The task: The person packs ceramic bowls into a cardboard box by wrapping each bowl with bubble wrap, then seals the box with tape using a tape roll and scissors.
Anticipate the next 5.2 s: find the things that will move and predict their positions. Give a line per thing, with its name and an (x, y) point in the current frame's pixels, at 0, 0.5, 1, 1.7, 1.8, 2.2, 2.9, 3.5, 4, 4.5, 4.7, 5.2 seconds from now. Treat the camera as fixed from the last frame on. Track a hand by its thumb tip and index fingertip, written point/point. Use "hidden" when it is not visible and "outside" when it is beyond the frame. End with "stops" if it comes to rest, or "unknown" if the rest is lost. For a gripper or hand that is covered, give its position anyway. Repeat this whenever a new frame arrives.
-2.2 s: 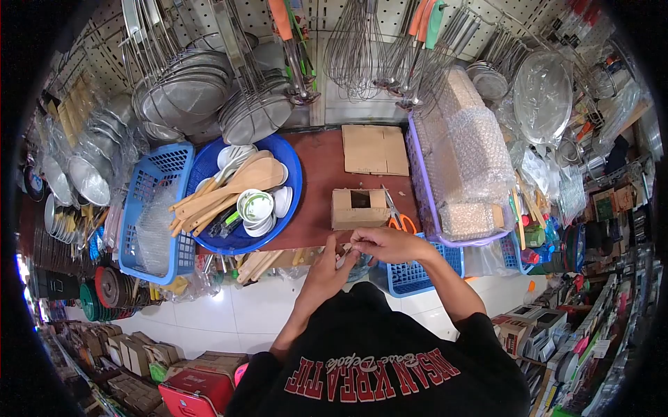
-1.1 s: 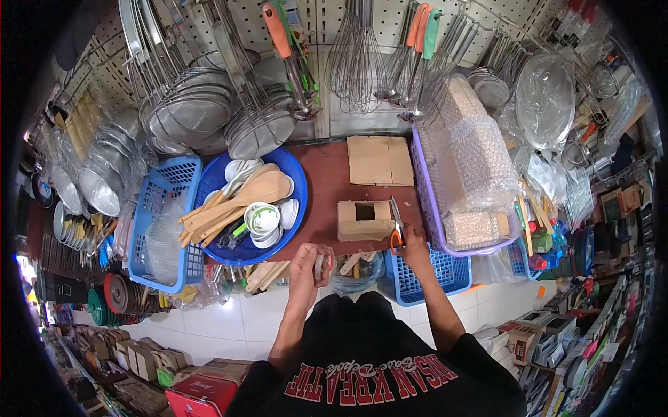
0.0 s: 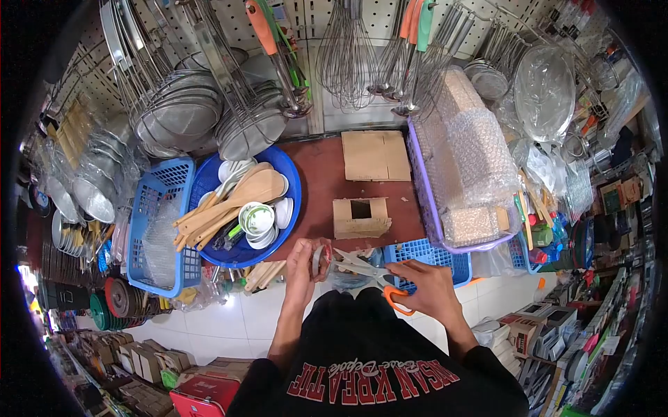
orange-handled scissors: (380, 279) (370, 271) (370, 269) (393, 248) (403, 244) (401, 239) (392, 219) (392, 212) stops
clear tape roll: (320, 260) (325, 262) (329, 261) (311, 255) (311, 252) (302, 235) (302, 228) stops
left hand: (305, 240)/(320, 245) (315, 242)/(322, 252) (322, 243)/(329, 250) (322, 252)/(314, 238) (324, 252)/(315, 237) (334, 251)/(319, 220) (336, 254)/(321, 221) (357, 268)/(326, 224) (355, 260)/(328, 217) (358, 260)/(331, 218) (359, 261)/(332, 218) (341, 227)/(333, 198)
right hand: (393, 292)/(392, 267) (382, 283)/(378, 258) (383, 281)/(379, 258) (399, 264)/(401, 244) (402, 259)/(408, 242) (401, 252)/(408, 240) (392, 231)/(400, 222) (366, 264)/(367, 247) (364, 250)/(360, 238) (363, 251)/(362, 238) (366, 246)/(366, 239) (378, 220)/(380, 217)

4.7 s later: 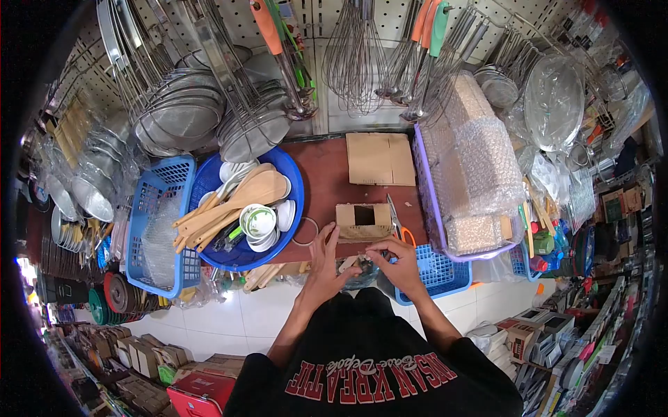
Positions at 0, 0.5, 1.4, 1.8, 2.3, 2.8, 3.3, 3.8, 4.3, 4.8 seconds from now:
small cardboard box: (363, 223) (363, 223) (358, 223) (358, 223) (359, 223) (361, 223) (361, 223) (362, 225) (355, 245) (366, 226)
left hand: (361, 269)/(336, 225) (344, 233)/(336, 203) (345, 230)/(344, 221) (344, 234)/(353, 225) (345, 238)/(363, 233) (344, 238)/(362, 227) (356, 240)/(362, 227) (357, 243)/(362, 225) (339, 230)/(343, 224) (330, 218)/(340, 223)
right hand: (370, 254)/(369, 248) (382, 228)/(384, 225) (363, 224)/(367, 213) (363, 224)/(365, 213) (362, 217)/(365, 212) (361, 210)/(371, 196) (362, 212)/(369, 198) (380, 197)/(383, 190) (393, 243)/(381, 208) (382, 246)/(379, 216)

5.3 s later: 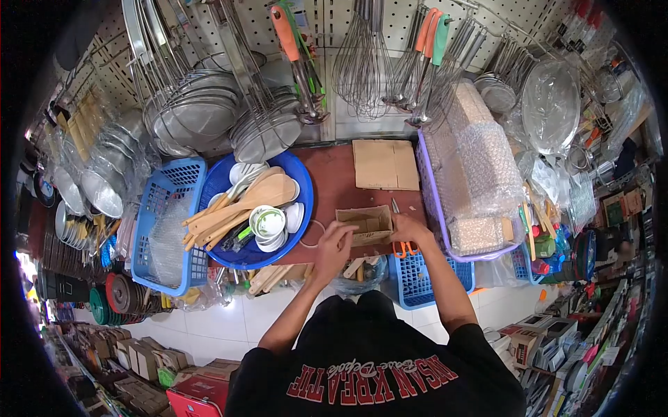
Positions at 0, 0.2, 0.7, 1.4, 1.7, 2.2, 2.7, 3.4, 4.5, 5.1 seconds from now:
stack of green-patterned white bowls: (267, 221) (267, 221) (267, 221) (267, 221) (267, 221) (267, 221) (267, 221) (265, 223) (268, 212) (268, 195)
left hand: (349, 232)/(353, 227) (364, 230)/(363, 217) (364, 251)/(357, 213) (363, 246)/(352, 211) (363, 245)/(353, 210) (362, 242)/(353, 208) (356, 264)/(350, 250) (253, 229)/(246, 223) (261, 237)/(252, 225) (267, 243)/(264, 237)
right hand: (386, 243)/(386, 221) (388, 242)/(385, 219) (372, 229)/(372, 199) (376, 247)/(379, 207) (375, 245)/(378, 207) (376, 243)/(380, 205) (386, 254)/(383, 214) (279, 221)/(275, 206) (272, 202)/(273, 194) (276, 189)/(277, 181)

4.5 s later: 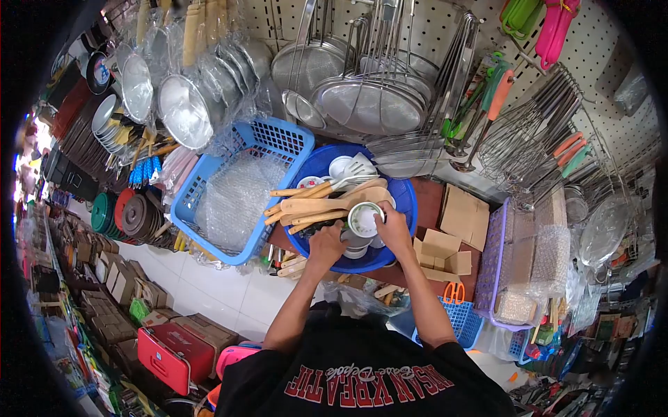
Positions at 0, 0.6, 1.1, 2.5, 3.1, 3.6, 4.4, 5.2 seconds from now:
stack of green-patterned white bowls: (365, 220) (379, 208) (384, 205) (394, 206) (393, 208) (393, 207) (393, 208) (400, 204)
left hand: (346, 240)/(340, 225) (355, 250)/(352, 242) (338, 255)/(336, 248) (364, 243)/(363, 235) (373, 247)/(380, 230) (374, 247)/(382, 223) (376, 246)/(380, 224) (367, 235)/(372, 219)
right hand: (375, 214)/(379, 207) (391, 206)/(395, 199) (394, 205)/(398, 198) (401, 205)/(403, 201) (403, 202)/(407, 198) (404, 201)/(407, 198) (401, 202)/(404, 201) (408, 202)/(409, 200)

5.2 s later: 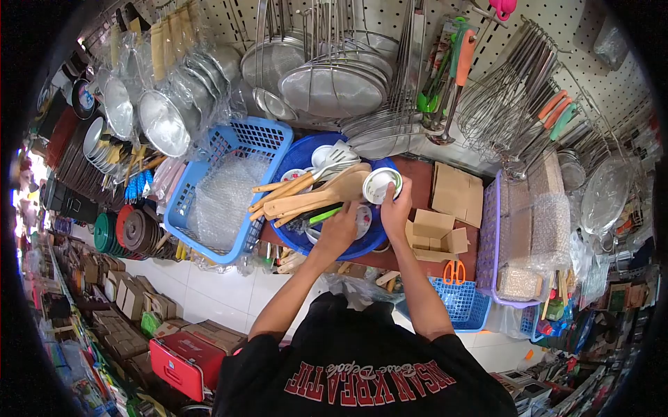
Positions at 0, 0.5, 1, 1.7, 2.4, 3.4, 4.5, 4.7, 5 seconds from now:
stack of green-patterned white bowls: (382, 186) (348, 213) (368, 216) stops
white bowl with red flowers: (359, 221) (315, 232) (306, 239) (345, 250) (444, 272) (488, 288) (468, 283) (466, 282) (479, 280)
pink-rimmed floral bowl: hidden hidden hidden hidden hidden (483, 289) (462, 281) (460, 281) (473, 280)
white bowl with green leaves: hidden hidden hidden hidden hidden (449, 268) (447, 276) (446, 276) (431, 264)
left hand: (352, 221)/(357, 204) (304, 235)/(302, 211) (296, 243)/(292, 219) (332, 255)/(334, 229) (427, 258)/(437, 255) (431, 264)/(447, 253) (433, 264)/(451, 263) (433, 263)/(452, 263) (411, 252)/(437, 252)
right hand: (390, 183)/(392, 181) (356, 209)/(357, 195) (374, 202)/(368, 199) (372, 198)/(372, 193) (455, 268)/(458, 252) (489, 282)/(492, 271) (473, 276)/(478, 269) (472, 275)/(476, 268) (480, 275)/(484, 267)

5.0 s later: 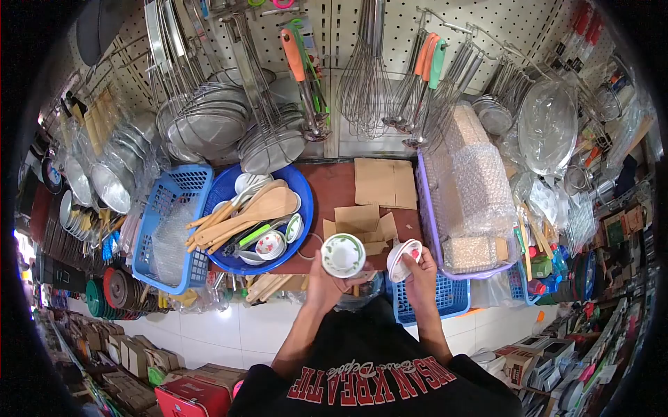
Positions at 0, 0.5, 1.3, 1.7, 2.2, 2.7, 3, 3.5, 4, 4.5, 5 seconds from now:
small cardboard box: (359, 227) (359, 227) (359, 227) (359, 227) (359, 227) (359, 227) (359, 227) (359, 237) (359, 245) stops
white bowl with red flowers: (406, 261) (394, 267) (394, 267) (387, 271) (370, 262) (369, 249) (368, 223) (360, 238) (358, 247) stops
pink-rimmed floral bowl: (399, 262) (386, 267) (356, 262) (330, 249) (353, 260) hidden hidden hidden hidden hidden hidden
left hand: (315, 248)/(348, 243) (328, 254)/(351, 250) (332, 252)/(355, 247) (307, 245)/(333, 238) (353, 260)/(357, 247) (353, 247)/(364, 240) (354, 225)/(353, 215) (347, 240)/(346, 231) (346, 249)/(346, 238) (338, 247)/(335, 233) (341, 260)/(329, 239)
right hand: (405, 255)/(408, 246) (395, 261)/(396, 248) (398, 259)/(399, 252) (397, 262)/(396, 258) (385, 257)/(386, 253) (387, 247)/(382, 240) (384, 222)/(383, 214) (369, 239)/(374, 230) (371, 249)/(372, 237) (372, 246)/(372, 228) (384, 244)/(399, 230)

